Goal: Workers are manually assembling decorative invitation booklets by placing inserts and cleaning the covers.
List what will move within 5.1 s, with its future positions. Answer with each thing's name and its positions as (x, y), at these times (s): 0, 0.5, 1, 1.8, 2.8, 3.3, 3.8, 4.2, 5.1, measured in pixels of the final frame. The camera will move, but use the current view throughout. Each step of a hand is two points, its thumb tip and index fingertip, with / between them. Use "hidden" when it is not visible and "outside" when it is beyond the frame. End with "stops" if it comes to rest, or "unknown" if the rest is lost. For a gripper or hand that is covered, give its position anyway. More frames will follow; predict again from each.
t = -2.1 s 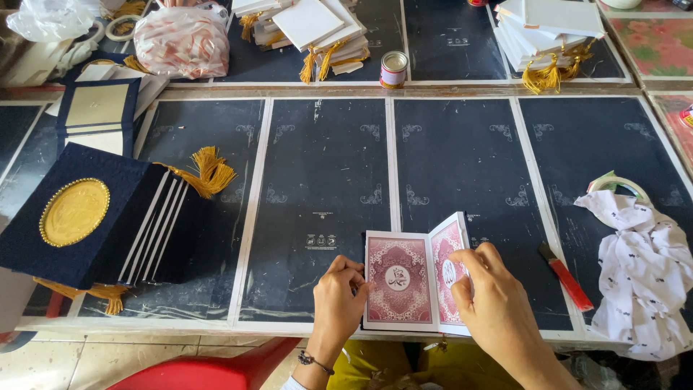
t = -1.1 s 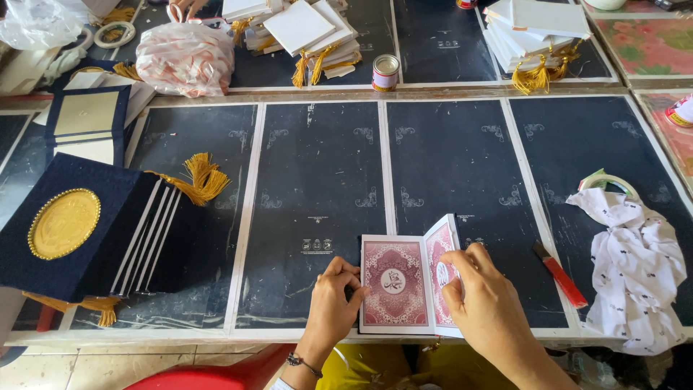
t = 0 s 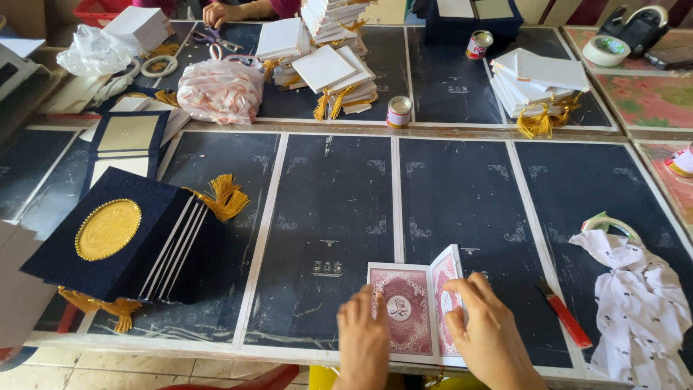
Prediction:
navy velvet booklet with gold oval and tassel: (418, 308) (425, 303) (422, 311) (426, 311) (468, 303) (491, 313) (475, 305) (415, 315) (419, 314)
white patterned cloth: (637, 309) (637, 309) (637, 309) (637, 309) (637, 309) (637, 309) (637, 309) (637, 309) (587, 344)
left hand: (372, 330)/(384, 300) (438, 312)/(428, 274) (424, 321)/(391, 279) (437, 319)/(434, 280) (450, 335)/(464, 307) (386, 315)/(396, 312) (407, 309)/(419, 303) (400, 321)/(375, 283) (403, 312)/(394, 307)
right hand: (453, 313)/(444, 293) (445, 314)/(439, 291) (452, 312)/(445, 291) (450, 310)/(442, 290) (460, 304)/(472, 274) (496, 315)/(501, 273) (474, 304)/(476, 268) (567, 299)/(582, 259) (619, 325)/(636, 306)

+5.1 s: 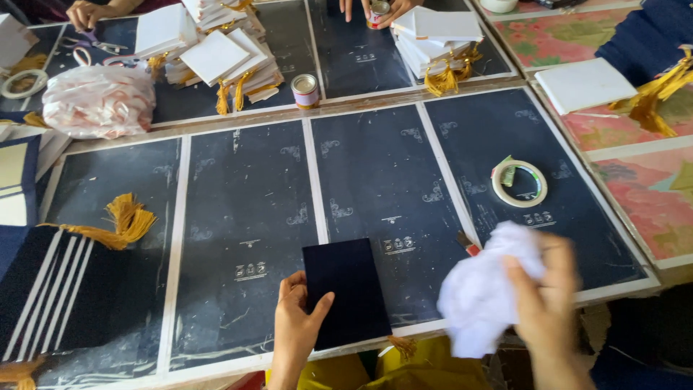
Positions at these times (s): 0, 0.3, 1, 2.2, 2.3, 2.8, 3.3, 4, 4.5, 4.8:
navy velvet booklet with gold oval and tassel: (346, 292) (348, 291) (345, 293) (346, 294) (347, 292) (346, 296) (348, 293) (367, 290) (370, 294) (372, 294)
white patterned cloth: (487, 287) (414, 290) (387, 304) (376, 271) (388, 297) (376, 267) (396, 357) (512, 246) stops
left hand: (329, 295)/(323, 292) (330, 292)/(322, 290) (331, 293)/(320, 278) (328, 292)/(321, 281) (328, 293)/(320, 282) (329, 293)/(319, 281) (327, 291)/(322, 287) (407, 344)/(387, 281) (418, 305)/(386, 254) (374, 319)/(366, 270)
right hand: (511, 262)/(525, 241) (405, 312)/(405, 276) (390, 297)/(375, 280) (382, 286)/(371, 270) (390, 321)/(382, 296) (374, 273)/(367, 251) (381, 382)/(376, 354) (492, 249)/(481, 255) (414, 292)/(419, 262) (371, 288)/(379, 244)

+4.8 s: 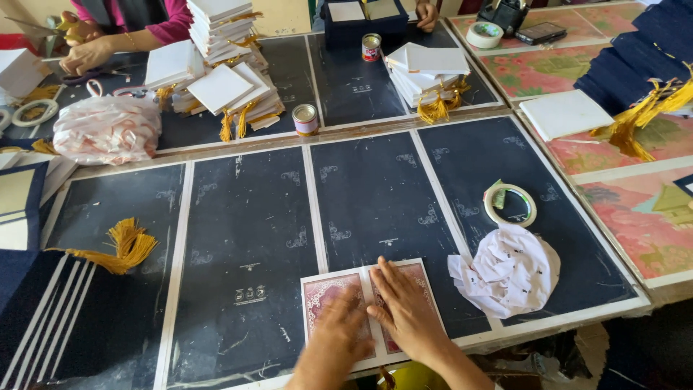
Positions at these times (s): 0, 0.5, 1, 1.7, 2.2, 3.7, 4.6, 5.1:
navy velvet booklet with gold oval and tassel: (370, 317) (369, 317) (372, 318) (371, 317) (363, 318) (367, 318) (393, 285) (379, 291)
left hand: (372, 342)/(363, 292) (332, 308)/(311, 272) (331, 307)/(310, 275) (322, 299)/(312, 281) (344, 324)/(362, 312) (347, 329)/(346, 301) unknown
right hand: (369, 311)/(376, 266) (393, 295)/(407, 255) (391, 302)/(393, 272) (374, 312)/(373, 291) (362, 308)/(367, 312) (415, 302)/(428, 311) (398, 296)/(425, 311) unknown

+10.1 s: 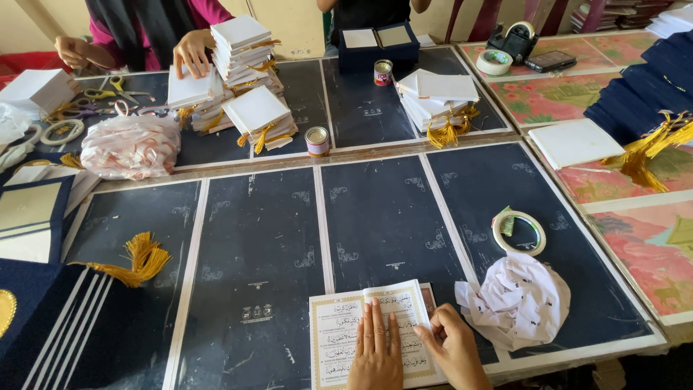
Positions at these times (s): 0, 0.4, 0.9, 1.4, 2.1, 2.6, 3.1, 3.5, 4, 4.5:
navy velvet booklet with gold oval and tassel: (371, 339) (372, 336) (370, 339) (373, 332) (370, 329) (375, 337) (372, 342) (380, 339) (340, 354) (347, 349)
left hand: (398, 345)/(395, 314) outside (343, 335)/(328, 294) (348, 335)/(302, 284) (334, 318)/(330, 307) (438, 376)/(389, 306) outside/(406, 373) outside/(309, 372) (315, 344)/(315, 308) outside/(337, 351)
right hand: (417, 326)/(438, 336) (421, 323)/(438, 337) (421, 327)/(438, 337) (419, 323)/(439, 336) (418, 323)/(438, 336) (431, 317)/(437, 331) (419, 329)/(436, 341) (447, 320)/(450, 329) outside/(340, 384) (486, 318)/(498, 289)

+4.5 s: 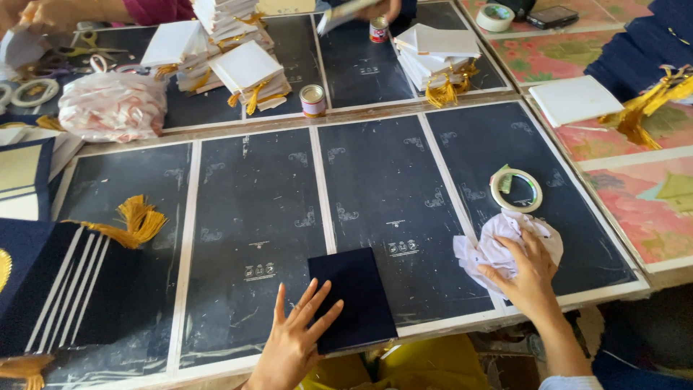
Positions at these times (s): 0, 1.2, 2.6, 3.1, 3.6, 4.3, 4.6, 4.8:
navy velvet booklet with gold oval and tassel: (351, 300) (341, 294) (333, 303) (330, 303) (331, 303) (332, 307) (333, 309) (345, 292)
white patterned cloth: (507, 249) (402, 284) (357, 268) (368, 311) (352, 280) (493, 269) (496, 264) (497, 260)
left hand: (316, 349)/(342, 301) (318, 280)/(299, 262) (315, 297)/(308, 294) (312, 295)/(310, 309) (312, 296)/(299, 322) (306, 290)/(293, 309) (294, 284)/(299, 302) (293, 285)/(297, 301)
right hand: (483, 269)/(495, 242) (398, 319)/(382, 289) (365, 267)/(350, 245) (380, 336)/(369, 310) (364, 295)/(349, 283) (492, 256)/(497, 233) unknown

